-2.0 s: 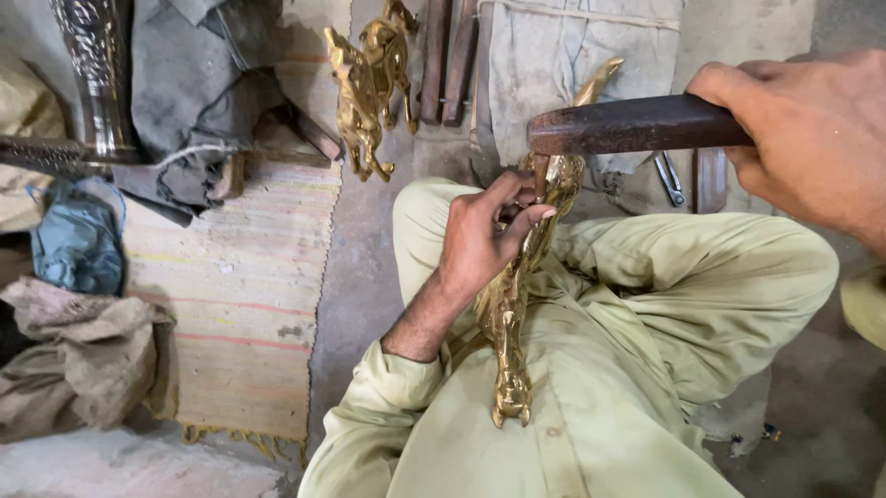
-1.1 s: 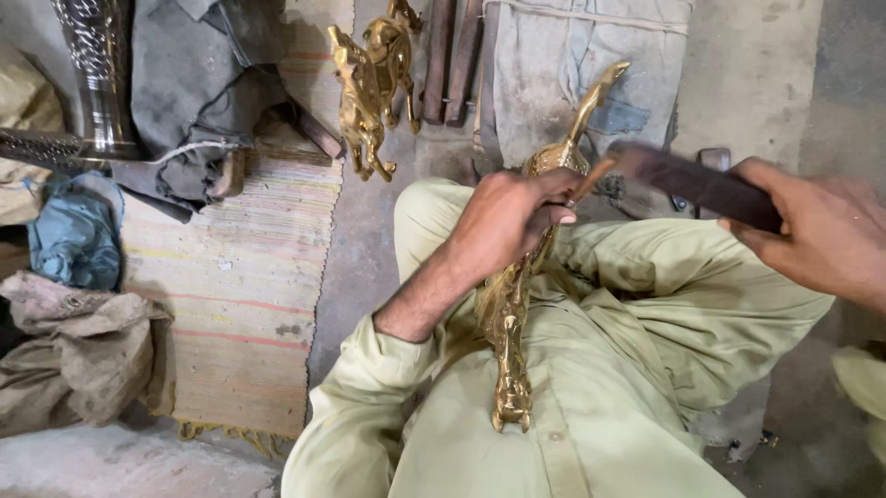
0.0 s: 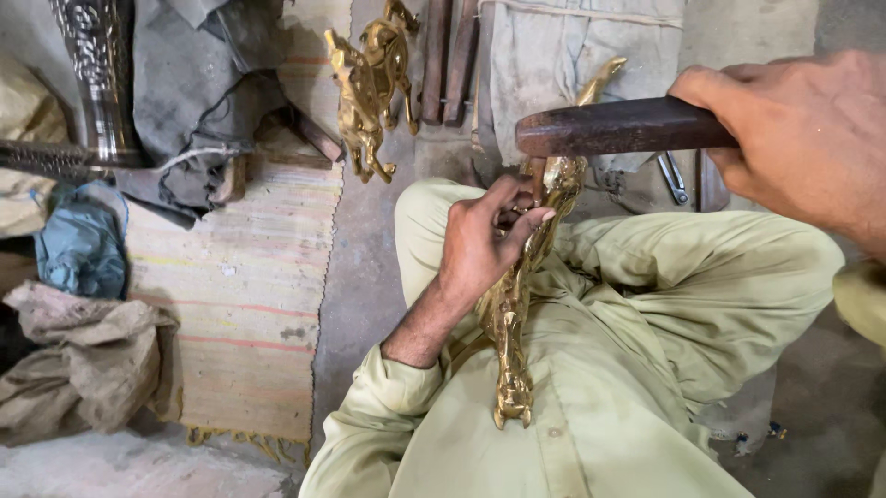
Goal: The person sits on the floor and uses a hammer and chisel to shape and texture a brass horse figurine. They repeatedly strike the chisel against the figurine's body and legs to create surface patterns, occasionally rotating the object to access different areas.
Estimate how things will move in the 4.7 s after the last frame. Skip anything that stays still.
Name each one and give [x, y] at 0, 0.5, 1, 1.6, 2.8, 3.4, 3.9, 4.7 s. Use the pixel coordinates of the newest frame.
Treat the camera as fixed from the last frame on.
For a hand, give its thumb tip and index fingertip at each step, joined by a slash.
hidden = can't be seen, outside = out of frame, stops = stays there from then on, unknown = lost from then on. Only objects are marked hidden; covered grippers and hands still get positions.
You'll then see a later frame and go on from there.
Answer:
small wooden-handled chisel: [539, 183] [566, 199] [581, 195] [552, 187] [570, 199] [559, 191] [491, 158] [496, 147]
dark wooden mallet stick: [664, 126] [699, 149] [731, 173] [712, 178] [701, 146] [701, 134] [734, 162] [651, 258]
left hand: [544, 213]/[530, 186] [564, 230]/[562, 198] [574, 225]/[580, 191] [553, 219]/[552, 177] [562, 229]/[561, 196] [555, 225]/[550, 183] [512, 196]/[503, 162] [517, 180]/[511, 144]
right hand: [713, 137]/[691, 102] [746, 173]/[733, 139] [743, 193]/[754, 156] [728, 214]/[738, 178] [748, 166]/[728, 133] [737, 159]/[721, 117] [700, 212]/[704, 186] [619, 259]/[644, 241]

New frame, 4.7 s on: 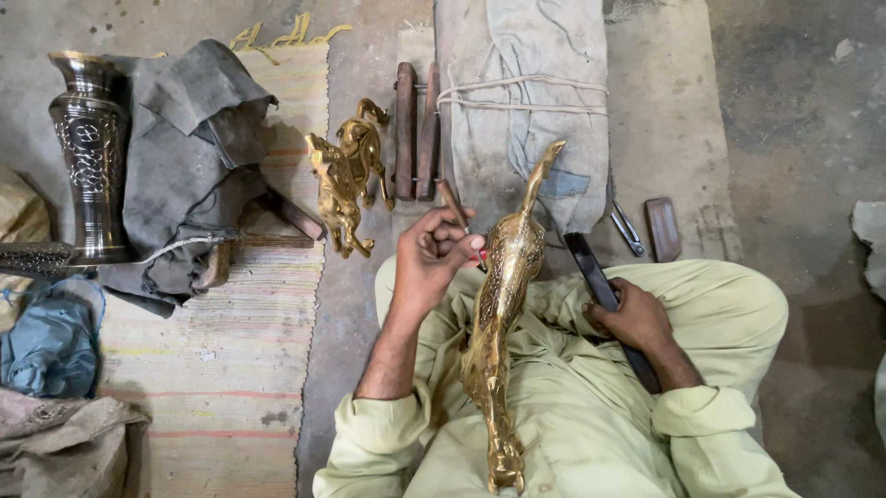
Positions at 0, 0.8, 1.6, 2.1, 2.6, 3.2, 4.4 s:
small wooden-handled chisel: [458, 216] [542, 111] [553, 109] [555, 116] [557, 115] [551, 117] [545, 125]
dark wooden mallet stick: [609, 304] [655, 279] [716, 43] [698, 23] [700, 27] [698, 35] [686, 18]
left hand: [478, 242]/[471, 213] [551, 140]/[551, 115] [556, 145]/[551, 120] [555, 150]/[560, 127] [559, 153]/[555, 123] [555, 151]/[557, 128] [552, 155]/[546, 120]
right hand: [581, 307]/[602, 290] [632, 269]/[625, 266] [707, 70]/[704, 32] [682, 80]/[693, 46] [704, 89]/[704, 57] [703, 72]/[715, 28] [699, 66]/[700, 24]

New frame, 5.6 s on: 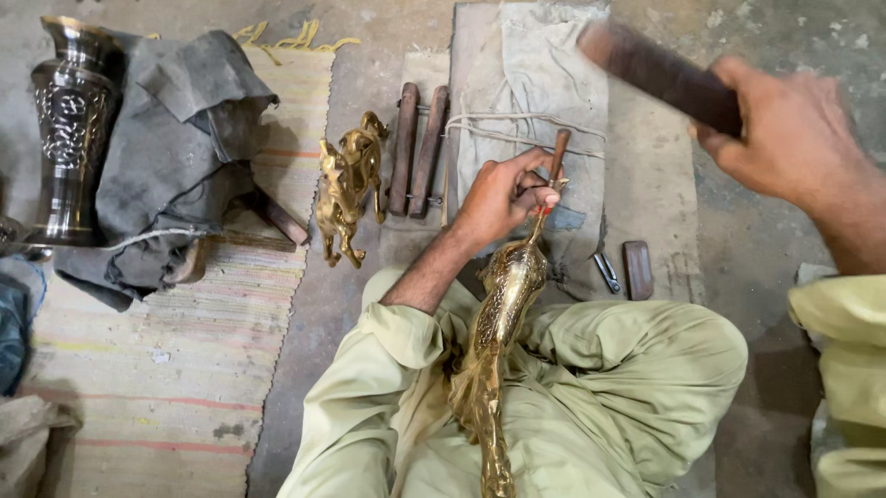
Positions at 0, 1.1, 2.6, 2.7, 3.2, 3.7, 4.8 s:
small wooden-handled chisel: [556, 165] [554, 178] [552, 183] [548, 182] [551, 188] [553, 196] [516, 143]
dark wooden mallet stick: [692, 94] [705, 96] [693, 146] [706, 109] [718, 117] [672, 156] [675, 162]
left hand: [553, 197]/[555, 173] [547, 202]/[559, 177] [548, 205]/[556, 181] [546, 205]/[553, 182] [550, 212]/[550, 190] [552, 219]/[546, 194] [529, 176]/[527, 148]
right hand: [711, 142]/[697, 106] [711, 144]/[717, 112] [715, 162]/[710, 133] [711, 157]/[722, 127] [708, 161]/[723, 126] [707, 163]/[705, 133] [683, 197]/[691, 169]

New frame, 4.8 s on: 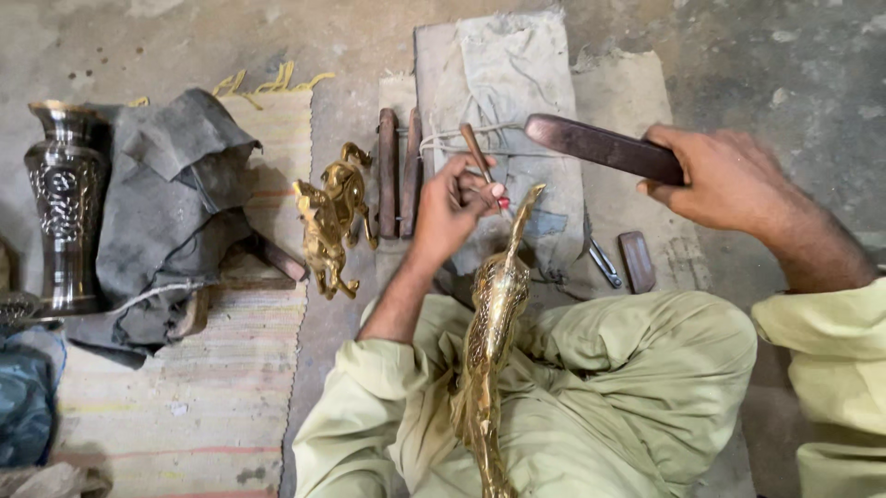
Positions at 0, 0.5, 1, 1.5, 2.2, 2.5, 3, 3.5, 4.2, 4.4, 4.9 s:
small wooden-handled chisel: [480, 160] [558, 126] [565, 130] [567, 131] [566, 131] [558, 126] [552, 139] stops
dark wooden mallet stick: [640, 158] [670, 159] [669, 109] [681, 114] [670, 111] [683, 128] [655, 123] [675, 110] [672, 91] [660, 95] [673, 97]
left hand: [498, 191]/[492, 164] [554, 154]/[560, 139] [555, 157]/[564, 146] [549, 159]/[566, 146] [556, 158]/[566, 146] [558, 152]/[560, 136] [552, 166]/[553, 153] [550, 170]/[547, 157] stops
right hand: [652, 192]/[657, 163] [640, 188]/[642, 174] [652, 135]/[664, 100] [669, 137]/[675, 105] [671, 138]/[675, 107] [670, 161]/[668, 136] [628, 161]/[629, 143] [652, 146]/[647, 125] [655, 128]/[659, 97] [656, 126]/[655, 102] [672, 128]/[664, 101]

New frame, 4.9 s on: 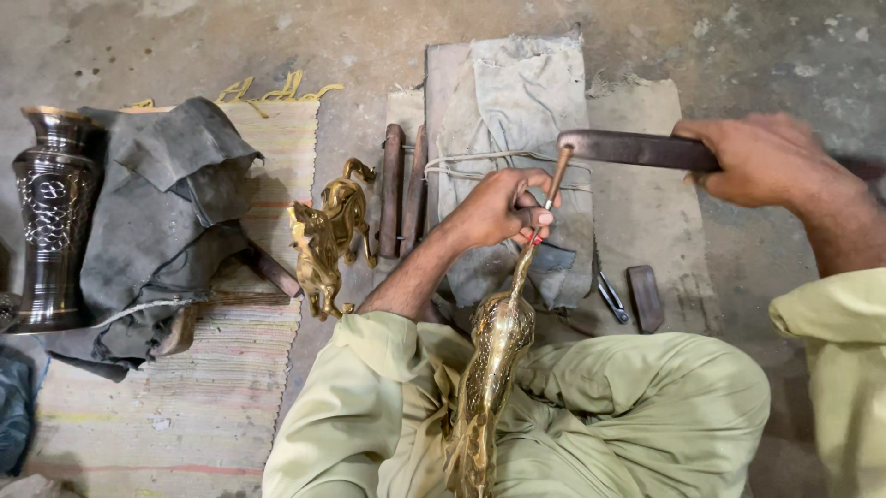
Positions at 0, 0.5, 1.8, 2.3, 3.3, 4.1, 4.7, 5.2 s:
large brass horse figurine: [490, 367] [490, 367] [484, 383] [481, 369] [494, 438] [499, 393] stops
small wooden-handled chisel: [554, 187] [544, 188] outside [322, 396] [419, 418] outside [444, 481] [435, 461]
dark wooden mallet stick: [692, 155] [674, 163] [540, 457] [540, 457] [540, 457] [540, 457] [540, 457] [514, 394]
left hand: [550, 217]/[555, 204] [546, 217]/[551, 200] outside [263, 360]/[327, 342] [449, 420]/[422, 430] outside [446, 497]/[460, 481] outside/[456, 453]
right hand: [689, 179]/[682, 149] [684, 189]/[686, 164] [533, 260]/[518, 246] [640, 400]/[656, 389] outside outside outside/[524, 481] [507, 402]/[512, 370]

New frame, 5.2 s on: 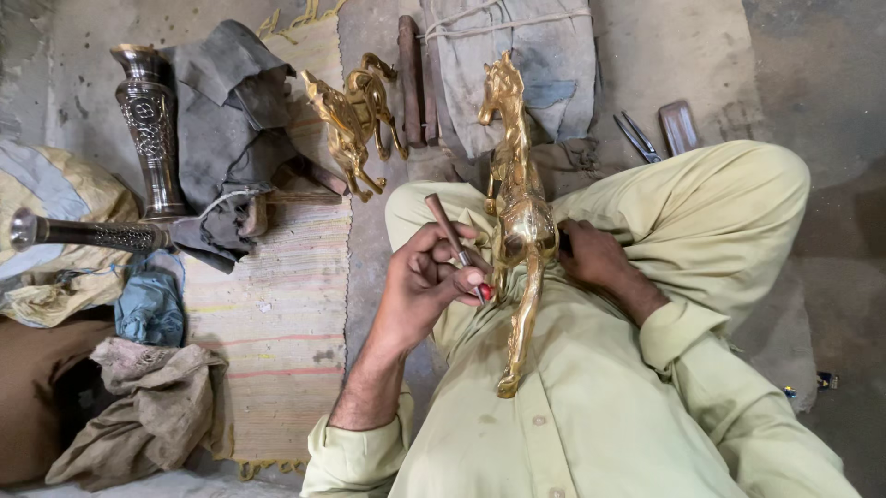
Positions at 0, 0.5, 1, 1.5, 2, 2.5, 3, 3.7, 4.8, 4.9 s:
small wooden-handled chisel: [453, 239] [553, 240] [565, 253] [562, 255] [569, 263] [566, 277] [564, 299] [558, 292] [545, 301] [547, 307]
dark wooden mallet stick: [565, 243] [720, 231] [778, 167] [738, 206] [866, 146] [741, 223] [727, 247] [785, 183] [746, 185] [696, 241]
left hand: [477, 274]/[474, 235] [553, 285]/[547, 248] [554, 286]/[561, 246] [557, 292]/[557, 255] [553, 296]/[552, 267] [534, 302]/[568, 271] [523, 316]/[563, 286] [543, 318]/[557, 284] [535, 329]/[541, 296] [536, 332]/[543, 304]
right hand: [561, 255]/[564, 226] [710, 249]/[703, 238] [735, 237]/[751, 199] [778, 215]/[768, 182] [773, 218]/[772, 183] [781, 219]/[780, 188] [782, 235]/[766, 201] [765, 232]/[748, 200] [750, 222]/[736, 183] [753, 230]/[734, 197]

